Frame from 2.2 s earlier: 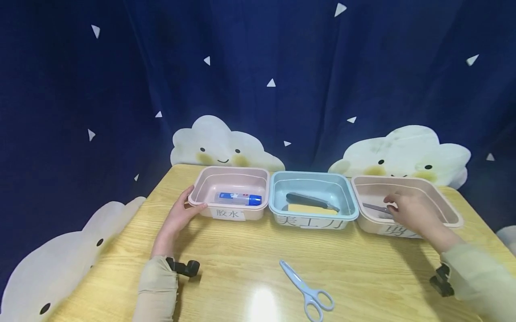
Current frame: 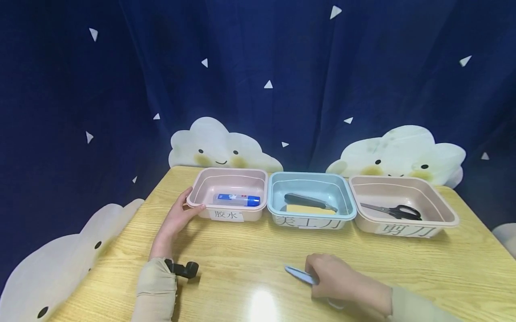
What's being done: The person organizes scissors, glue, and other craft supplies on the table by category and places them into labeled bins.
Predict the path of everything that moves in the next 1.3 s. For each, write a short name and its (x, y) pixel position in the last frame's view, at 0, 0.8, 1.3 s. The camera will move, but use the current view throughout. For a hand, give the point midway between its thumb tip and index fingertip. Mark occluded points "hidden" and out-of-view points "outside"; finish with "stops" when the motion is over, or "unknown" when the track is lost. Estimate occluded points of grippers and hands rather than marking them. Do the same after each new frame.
light blue scissors: (314, 281) (355, 247) (381, 212)
right hand: (314, 283) (349, 245) (375, 215)

